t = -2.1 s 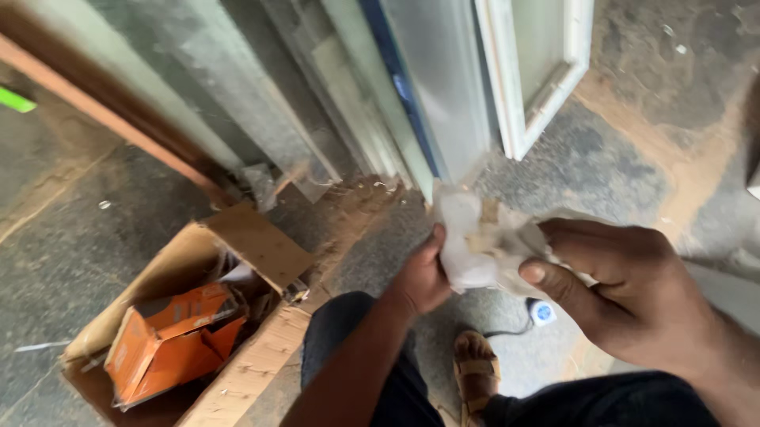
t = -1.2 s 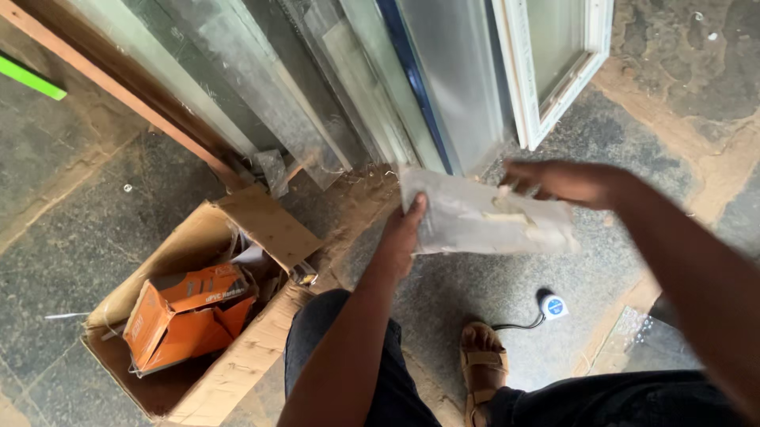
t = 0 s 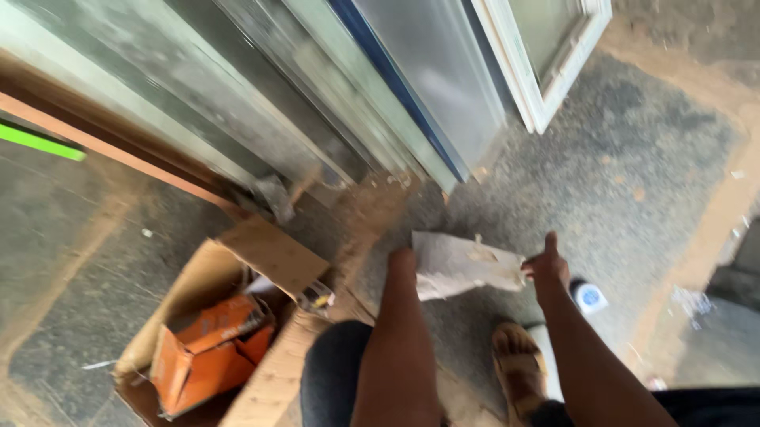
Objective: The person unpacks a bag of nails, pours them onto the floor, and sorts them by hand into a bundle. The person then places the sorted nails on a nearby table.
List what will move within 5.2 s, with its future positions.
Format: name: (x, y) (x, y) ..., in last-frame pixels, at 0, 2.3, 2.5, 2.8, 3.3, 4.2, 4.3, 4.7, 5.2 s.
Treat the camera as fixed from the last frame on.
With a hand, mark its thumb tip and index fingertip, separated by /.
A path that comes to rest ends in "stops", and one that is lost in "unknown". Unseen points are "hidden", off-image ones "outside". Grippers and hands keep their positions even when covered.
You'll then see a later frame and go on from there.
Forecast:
white plastic bag: (465, 263) (467, 215) (447, 212) (392, 242) (352, 247) (336, 259) stops
bundle of long silver nails: hidden hidden hidden hidden hidden hidden hidden (414, 212) (430, 202)
left hand: (415, 256)/(412, 257) (441, 198)/(456, 186) (399, 184)/(409, 173) (326, 225)/(333, 218) (301, 243)/(286, 229) (430, 201)/(420, 199) (442, 210)/(441, 216) (415, 202)/(422, 203) (432, 193)/(438, 179)
right hand: (551, 220)/(519, 258) (511, 226)/(506, 228) (526, 232)/(520, 233) (552, 244)/(547, 243) (553, 245)/(545, 234) (475, 219)/(473, 206) (456, 223)/(452, 214) (558, 232)/(543, 209) (509, 212)/(507, 210)

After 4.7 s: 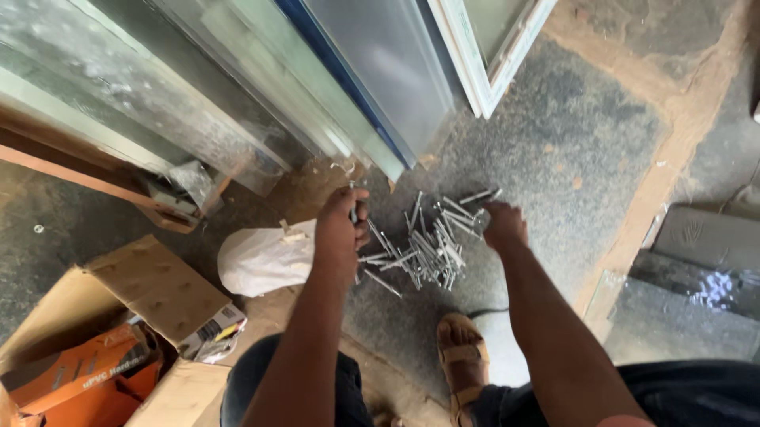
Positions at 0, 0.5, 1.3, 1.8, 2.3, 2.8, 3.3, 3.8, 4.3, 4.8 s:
bundle of long silver nails: (353, 208) (369, 197) (373, 193) (365, 192) (350, 187) (382, 185) (348, 193) (357, 180) (344, 180) (362, 197)
left hand: (354, 197)/(361, 198) (370, 188)/(377, 173) (376, 190)/(384, 184) (370, 185)/(377, 185) (360, 186)/(364, 187) (390, 188)/(383, 180) (345, 180)/(350, 167) (350, 163)/(357, 159) (345, 169)/(351, 160) (367, 181)/(373, 179)
right hand: (493, 222)/(480, 200) (449, 204)/(447, 202) (495, 170)/(491, 175) (482, 211)/(485, 206) (472, 196)/(475, 191) (428, 170)/(429, 170) (441, 224)/(453, 200) (429, 175)/(429, 168) (360, 188)/(356, 176) (407, 163)/(391, 156)

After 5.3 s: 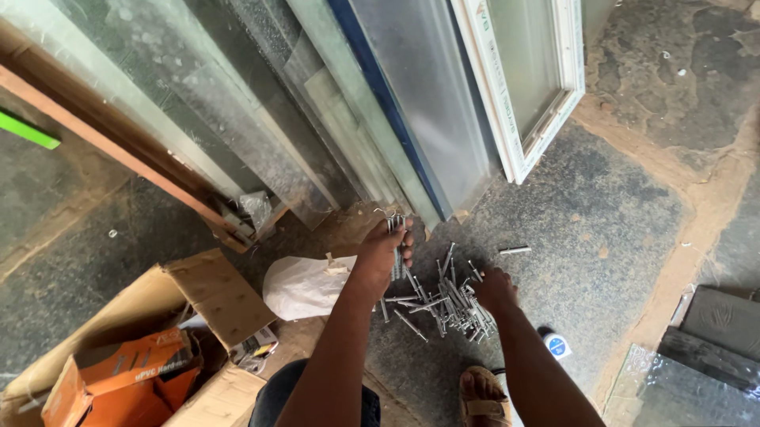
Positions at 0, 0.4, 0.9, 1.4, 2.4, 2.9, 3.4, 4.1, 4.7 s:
bundle of long silver nails: (397, 242) (381, 236) (401, 229) (396, 234) (395, 220) (407, 215) (401, 219) (377, 228) (406, 234)
left hand: (401, 227)/(410, 226) (387, 226)/(396, 223) (405, 220)/(408, 213) (401, 229)/(399, 223) (403, 214)/(397, 203) (426, 218)/(413, 215) (415, 219)/(406, 216) (383, 209)/(384, 211) (423, 221)/(418, 218)
right hand: (467, 281)/(481, 268) (471, 284)/(471, 272) (436, 229)/(434, 221) (428, 247)/(428, 237) (429, 224)/(425, 211) (432, 208)/(424, 193) (436, 196)/(431, 210) (438, 269)/(431, 266) (423, 220)/(426, 193)

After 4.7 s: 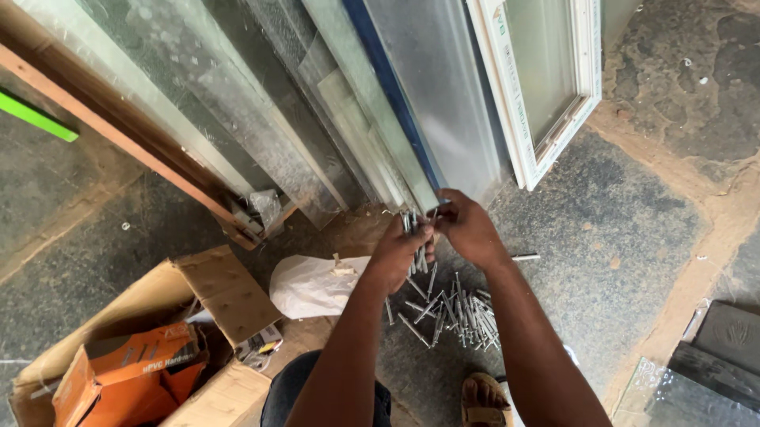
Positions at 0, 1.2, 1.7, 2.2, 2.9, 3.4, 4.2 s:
bundle of long silver nails: (414, 237) (411, 244) (398, 234) (404, 235) (373, 219) (373, 222) (395, 222)
left hand: (432, 225)/(428, 222) (429, 251)/(419, 232) (413, 241)/(397, 238) (420, 243)/(410, 237) (390, 212)/(395, 217) (390, 214)/(394, 226) (409, 222)/(410, 225)
right hand: (433, 225)/(437, 196) (403, 222)/(414, 233) (425, 291)/(440, 301) (435, 270)/(431, 270) (431, 285)/(420, 276) (417, 278)/(422, 262) (426, 212)/(419, 205)

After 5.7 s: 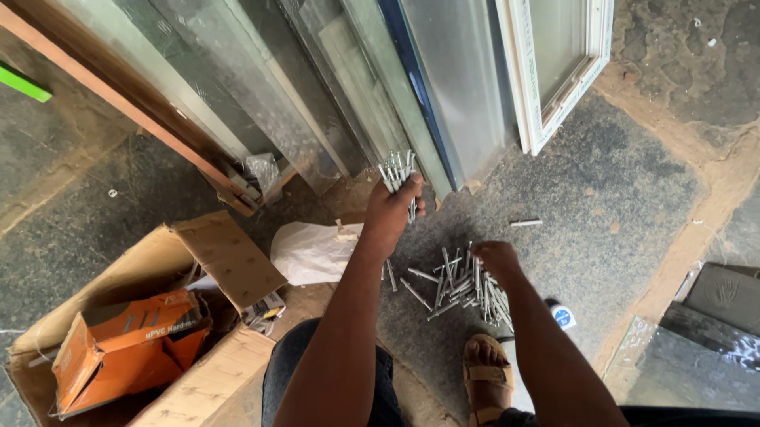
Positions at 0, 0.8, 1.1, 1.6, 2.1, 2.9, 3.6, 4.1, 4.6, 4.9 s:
bundle of long silver nails: (400, 180) (396, 178) (399, 171) (395, 178) (395, 179) (402, 176) (427, 184) (441, 209) (355, 269) (367, 276)
left hand: (416, 177)/(418, 186) (417, 182)/(415, 185) (419, 175)/(419, 172) (413, 177)/(411, 168) (415, 176)/(411, 173) (432, 184)/(424, 177) (453, 186)/(438, 176) (459, 221)/(444, 195) (383, 291)/(379, 264) (392, 298)/(390, 267)
right hand: (468, 248)/(467, 248) (465, 249)/(470, 258) (454, 197)/(457, 191) (466, 225)/(471, 221) (467, 236)/(467, 239) (442, 176)/(434, 169) (497, 132)/(447, 142) (407, 138)/(402, 158) (371, 295)/(328, 246) (356, 310)/(332, 270)

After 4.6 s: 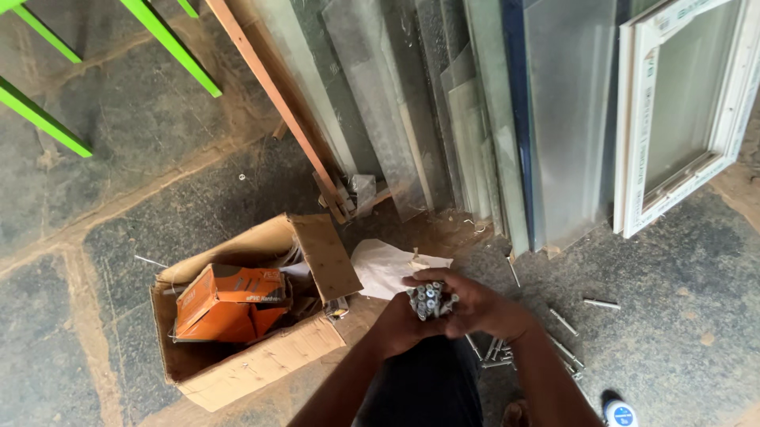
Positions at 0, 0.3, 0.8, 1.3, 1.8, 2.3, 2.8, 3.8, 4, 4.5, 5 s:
bundle of long silver nails: (431, 300) (438, 310) (498, 280) (502, 282) (531, 269) (514, 233) (498, 249) (496, 230) (494, 229) (499, 235) (494, 235)
left hand: (449, 328)/(451, 303) (453, 338)/(458, 308) (519, 306)/(506, 288) (518, 302)/(518, 299) (559, 283)/(554, 275) (544, 247)/(539, 237) (522, 262)/(516, 262) (520, 242)/(518, 239) (519, 241)/(513, 241) (522, 248)/(518, 250) (517, 248)/(514, 250)
right hand: (446, 328)/(414, 274) (423, 337)/(412, 295) (493, 272)/(484, 242) (490, 273)/(485, 253) (559, 254)/(537, 222) (520, 307)/(537, 214) (496, 332)/(510, 327) (508, 301)/(516, 298) (489, 335)/(504, 334) (493, 328)/(507, 325) (486, 326)/(487, 321)

